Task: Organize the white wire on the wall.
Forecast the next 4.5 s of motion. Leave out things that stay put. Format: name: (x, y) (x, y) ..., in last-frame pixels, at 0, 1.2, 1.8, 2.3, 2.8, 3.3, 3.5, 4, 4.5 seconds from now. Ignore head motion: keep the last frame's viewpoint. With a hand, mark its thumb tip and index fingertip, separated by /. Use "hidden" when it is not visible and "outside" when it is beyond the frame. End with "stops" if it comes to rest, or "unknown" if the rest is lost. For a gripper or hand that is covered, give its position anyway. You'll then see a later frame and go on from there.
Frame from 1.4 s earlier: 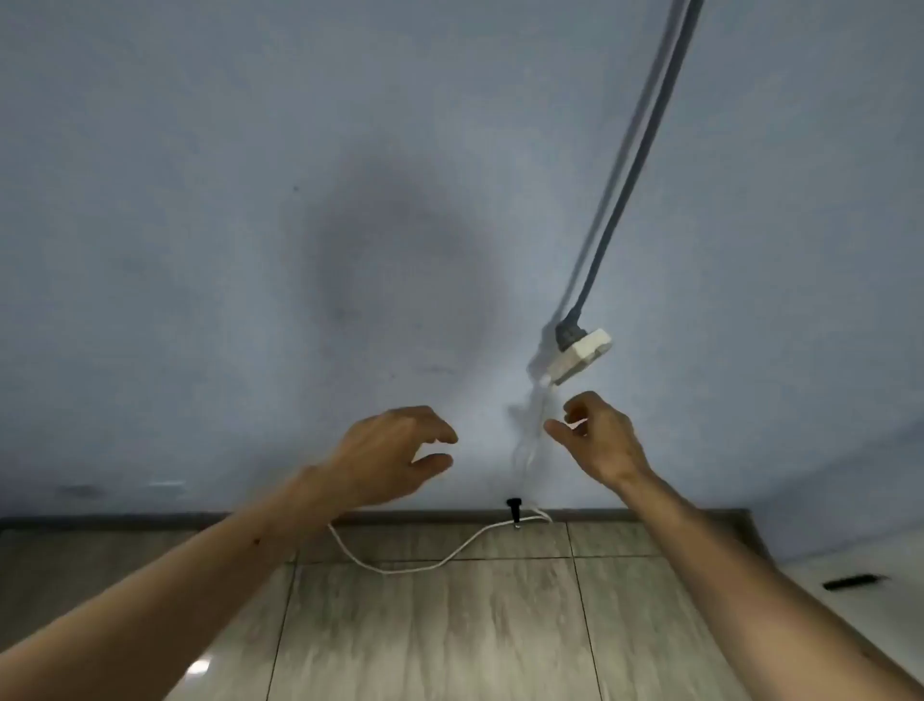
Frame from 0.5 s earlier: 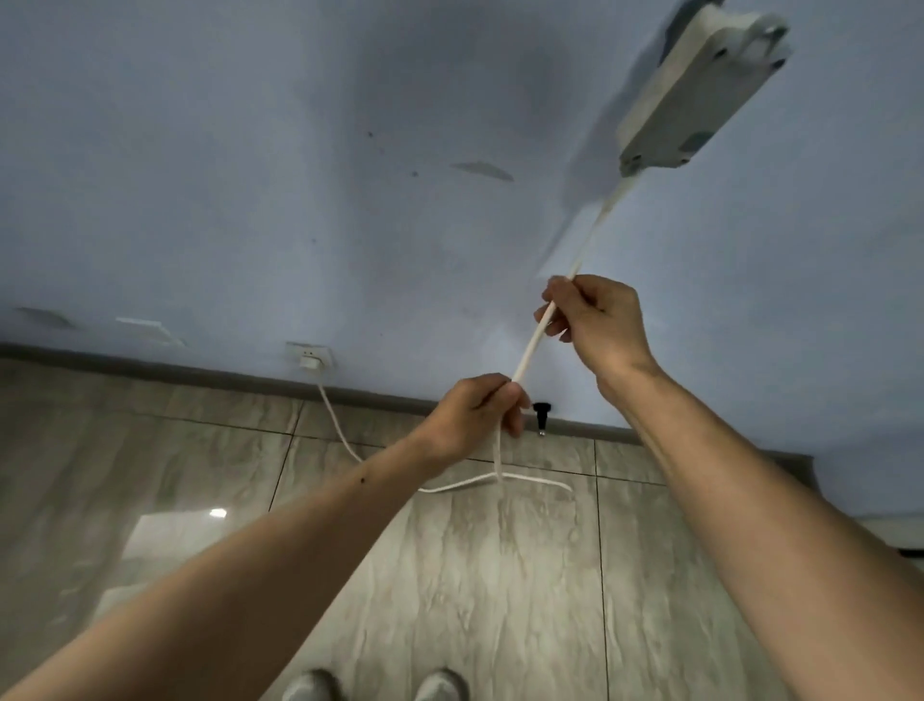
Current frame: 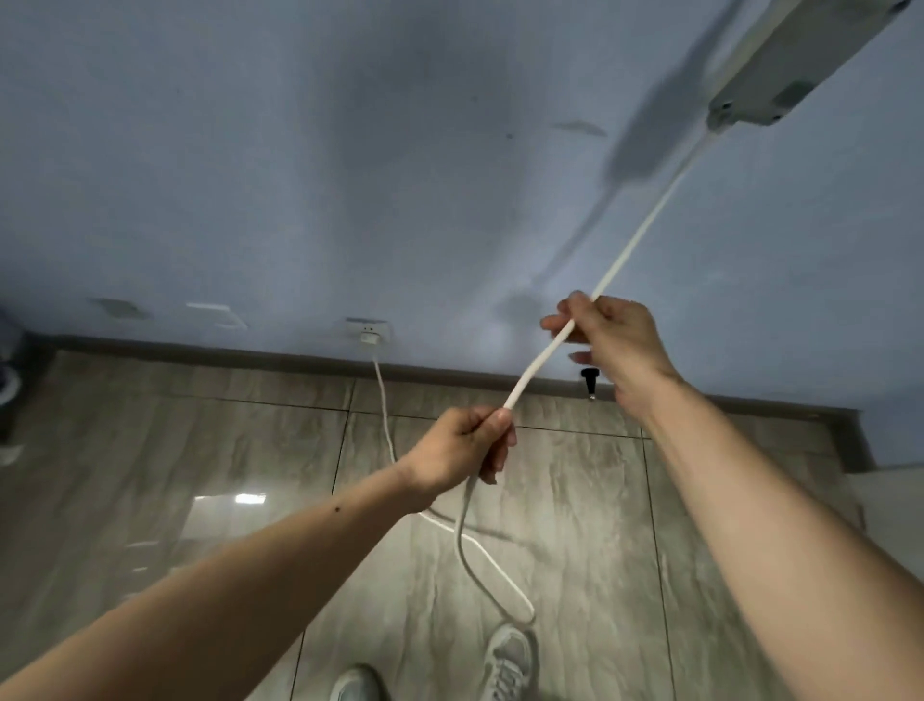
white power strip cord: (534, 366) (388, 534) (172, 490) (144, 347) (84, 177) (153, 151) (197, 170) (239, 129) (263, 99)
left hand: (508, 411)/(513, 445) (370, 551)/(378, 586) (173, 527)/(167, 572) (150, 359)/(160, 395) (194, 235)/(210, 251) (232, 208)/(226, 245) (251, 223)/(264, 250) (303, 318)/(315, 327) (293, 308)/(301, 336)
right hand: (570, 295)/(555, 315) (446, 436)/(431, 473) (324, 410)/(344, 442) (285, 328)/(302, 347) (242, 191)/(249, 214) (232, 166)/(248, 127) (245, 161)/(294, 171) (268, 63)/(307, 91) (247, 191)/(192, 158)

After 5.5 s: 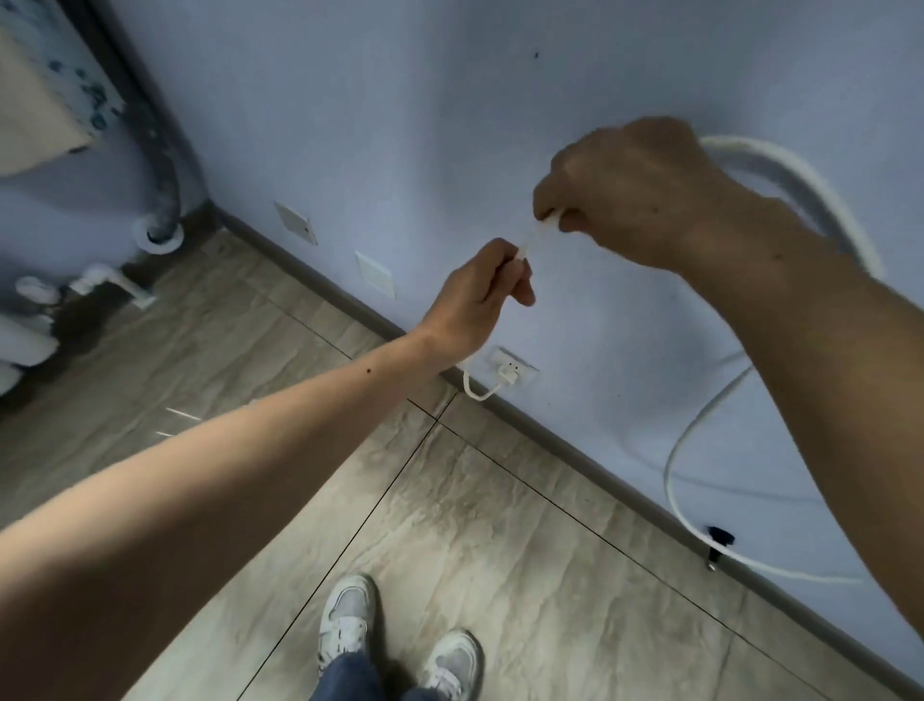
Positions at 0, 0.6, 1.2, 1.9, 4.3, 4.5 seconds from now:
white power strip cord: (722, 145) outside outside hidden outside outside
left hand: (513, 262)/(523, 279) (680, 195)/(705, 219) outside unknown
right hand: (568, 203)/(550, 204) outside unknown

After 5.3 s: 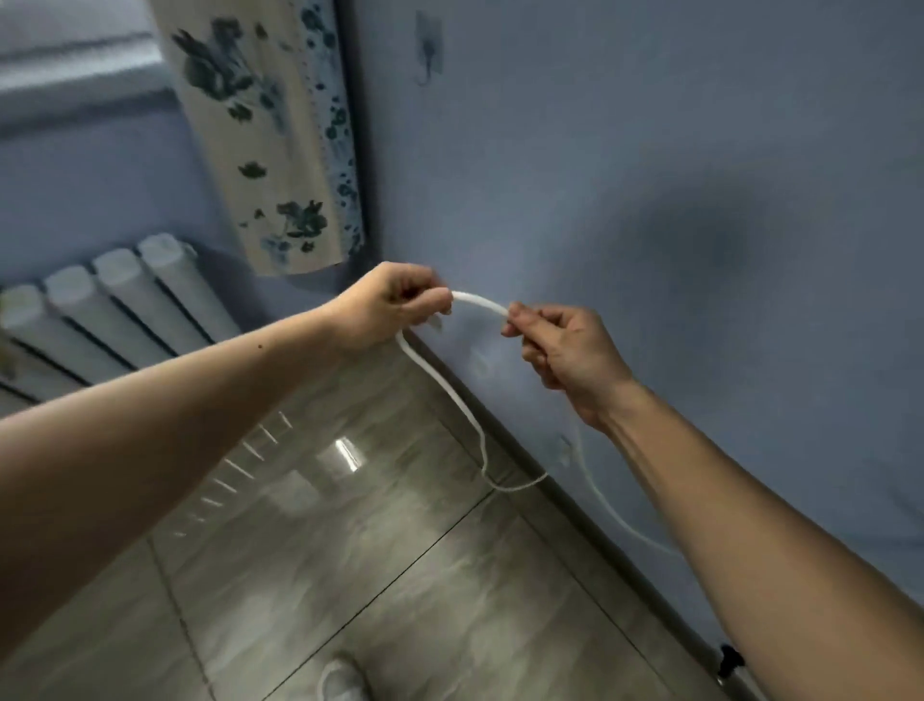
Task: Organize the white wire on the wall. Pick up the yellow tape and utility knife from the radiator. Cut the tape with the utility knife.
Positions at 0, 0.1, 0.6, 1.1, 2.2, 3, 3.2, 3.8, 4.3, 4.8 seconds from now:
white power strip cord: (479, 301) (413, 300) (215, 327) (172, 321) (160, 333) (173, 284) (190, 273) (302, 297) (386, 332) (480, 412)
yellow tape roll: hidden outside outside outside outside (60, 253) (126, 264) (301, 273) (400, 297) (490, 373)
yellow utility knife: hidden outside outside outside outside (116, 271) (176, 277) (346, 298) (432, 305) (535, 398)
left hand: (450, 296)/(449, 315) (382, 298)/(394, 310) (206, 326)/(224, 328) (127, 341)/(149, 339) outside (61, 249)/(60, 263) (122, 254)/(122, 266) (304, 260)/(307, 264) (404, 300)/(408, 277) (489, 392)/(505, 337)
right hand: (511, 305)/(503, 337) (442, 298)/(457, 337) (205, 308)/(235, 330) (160, 316)/(177, 330) (113, 324)/(159, 340) (117, 247)/(161, 275) (169, 227)/(182, 258) (308, 254)/(326, 281) (425, 302)/(427, 309) (511, 387)/(523, 394)

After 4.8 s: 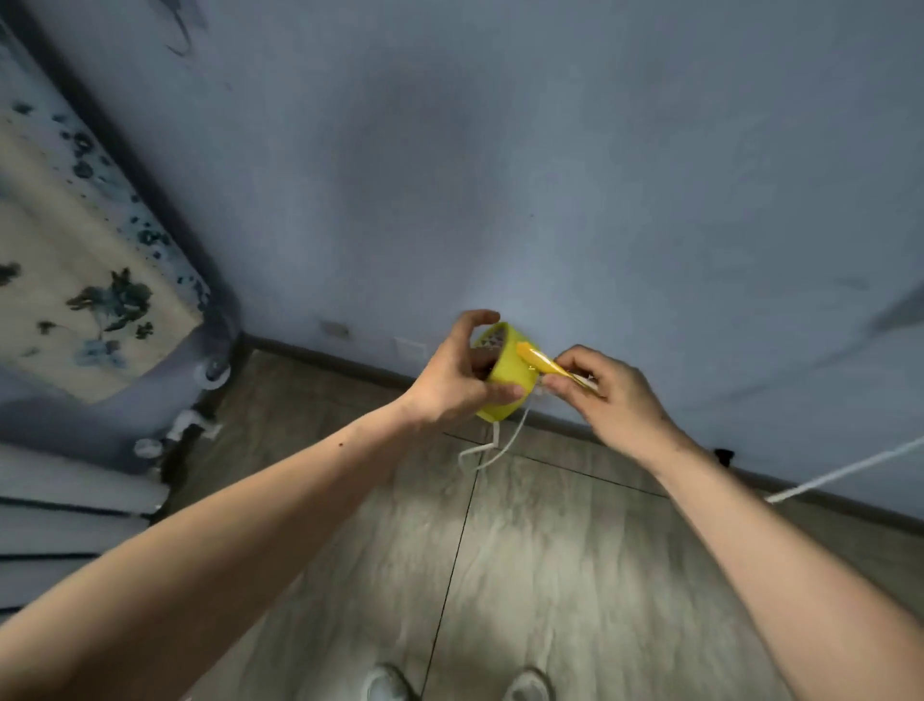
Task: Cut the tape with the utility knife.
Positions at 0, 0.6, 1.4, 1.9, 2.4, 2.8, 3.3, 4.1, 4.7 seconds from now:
white power strip cord: (523, 419) (715, 495) (744, 477) (834, 446) (857, 454) (886, 448) (850, 437) (732, 492) (697, 498)
yellow tape roll: (505, 371) (832, 472) (871, 423) outside outside (920, 458) (837, 451) (693, 509) (676, 518)
yellow utility knife: (556, 370) (858, 440) (894, 395) outside outside outside outside (753, 474) (698, 487)
left hand: (520, 393)/(500, 325) (750, 429)/(730, 393) (776, 412)/(767, 389) (832, 422)/(820, 386) (831, 417)/(822, 401) (831, 418)/(796, 415) (774, 431)/(767, 426) (669, 497)/(668, 479) (676, 471)/(674, 464)
right hand: (543, 376)/(554, 376) (767, 424)/(774, 433) (805, 399)/(801, 409) (855, 397)/(844, 401) (892, 402)/(873, 408) outside/(902, 402) (894, 390)/(876, 392) (736, 465)/(731, 452) (691, 470)/(697, 458)

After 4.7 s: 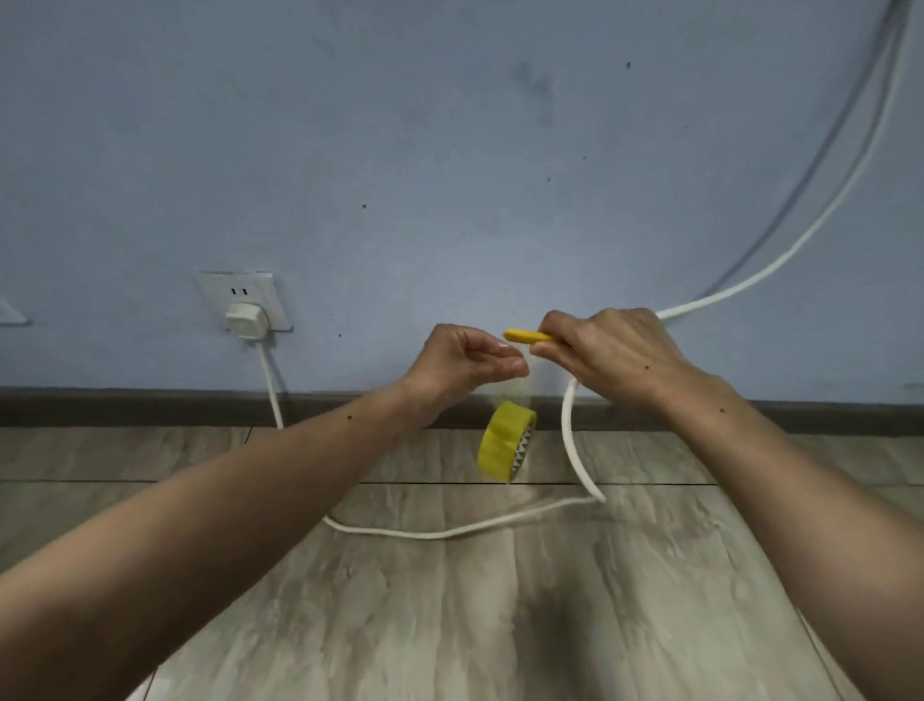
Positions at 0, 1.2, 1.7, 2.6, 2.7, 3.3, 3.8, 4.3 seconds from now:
white power strip cord: (569, 405) (571, 415) (584, 421) (603, 477) (599, 470) (589, 422) (580, 418) (599, 402)
yellow tape roll: (507, 441) (499, 477) (457, 402) (464, 415) (466, 417) (489, 453) (504, 468) (497, 432)
yellow utility knife: (531, 337) (573, 352) (566, 343) (545, 390) (547, 375) (555, 292) (539, 278) (564, 243)
left hand: (518, 371)/(514, 364) (544, 333)/(536, 325) (500, 278)/(496, 272) (474, 304)/(481, 297) (476, 306)/(484, 299) (494, 363)/(521, 337) (507, 385)/(506, 317) (495, 406)/(501, 383)
right hand: (531, 340)/(544, 324) (576, 375)/(585, 362) (590, 350)/(584, 352) (562, 392)/(571, 406) (568, 375)/(576, 389) (523, 307)/(533, 333) (511, 318)/(530, 335) (526, 284)/(544, 302)

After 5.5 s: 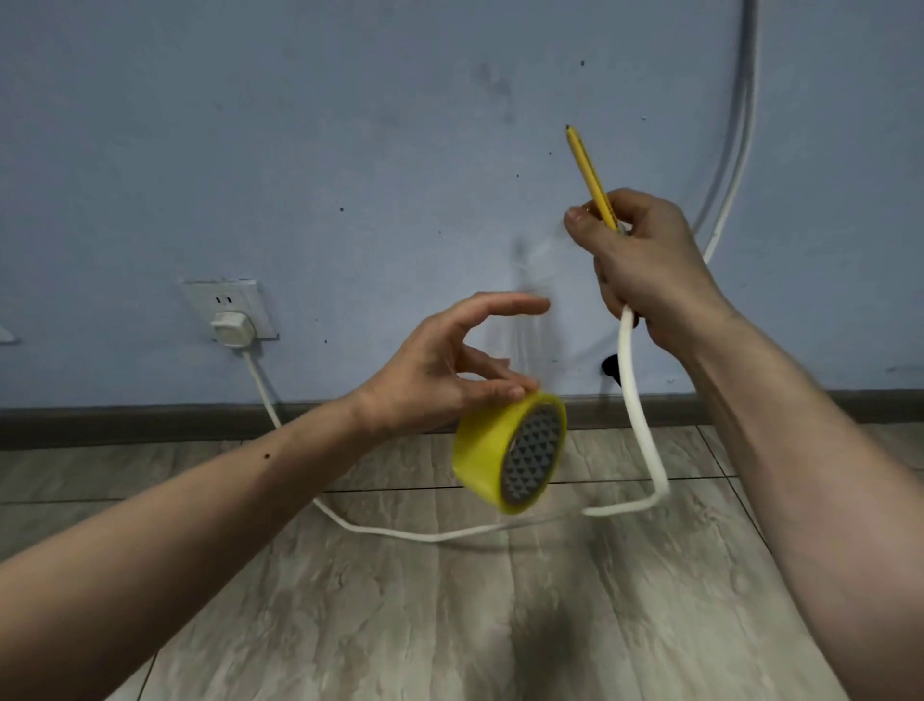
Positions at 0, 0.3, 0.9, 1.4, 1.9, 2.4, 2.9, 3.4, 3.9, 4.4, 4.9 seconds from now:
white power strip cord: (627, 347) (639, 374) (615, 453) (607, 454) (613, 430) (553, 424) (581, 451) (576, 451) (570, 450) (577, 444) (582, 433)
yellow tape roll: (511, 449) (498, 434) (440, 407) (439, 415) (440, 403) (480, 404) (463, 396) (463, 414) (477, 412) (477, 394) (477, 375)
yellow utility knife: (593, 182) (574, 223) (500, 337) (486, 346) (539, 283) (508, 269) (496, 311) (464, 332) (463, 333) (478, 318) (496, 323)
clear piece of tape: hidden hidden hidden hidden hidden (454, 259) (453, 251) (464, 274) (453, 274) (433, 307) (438, 301)
left hand: (525, 389)/(540, 306) (507, 375)/(517, 281) (463, 357)/(466, 277) (466, 364)/(471, 287) (459, 352)/(458, 270) (496, 340)/(451, 224) (488, 346)/(440, 225) (494, 354)/(457, 240) (499, 360)/(437, 237) (484, 340)/(423, 274) (494, 372)/(440, 274)
right hand: (573, 203)/(572, 222) (583, 227)/(586, 257) (524, 347)/(514, 345) (505, 361)/(516, 350) (556, 298)/(563, 305) (471, 309)/(485, 326) (515, 319)/(511, 341) (482, 329)/(519, 373) (480, 328)/(518, 381) (498, 315)/(536, 370) (516, 316)/(531, 376)

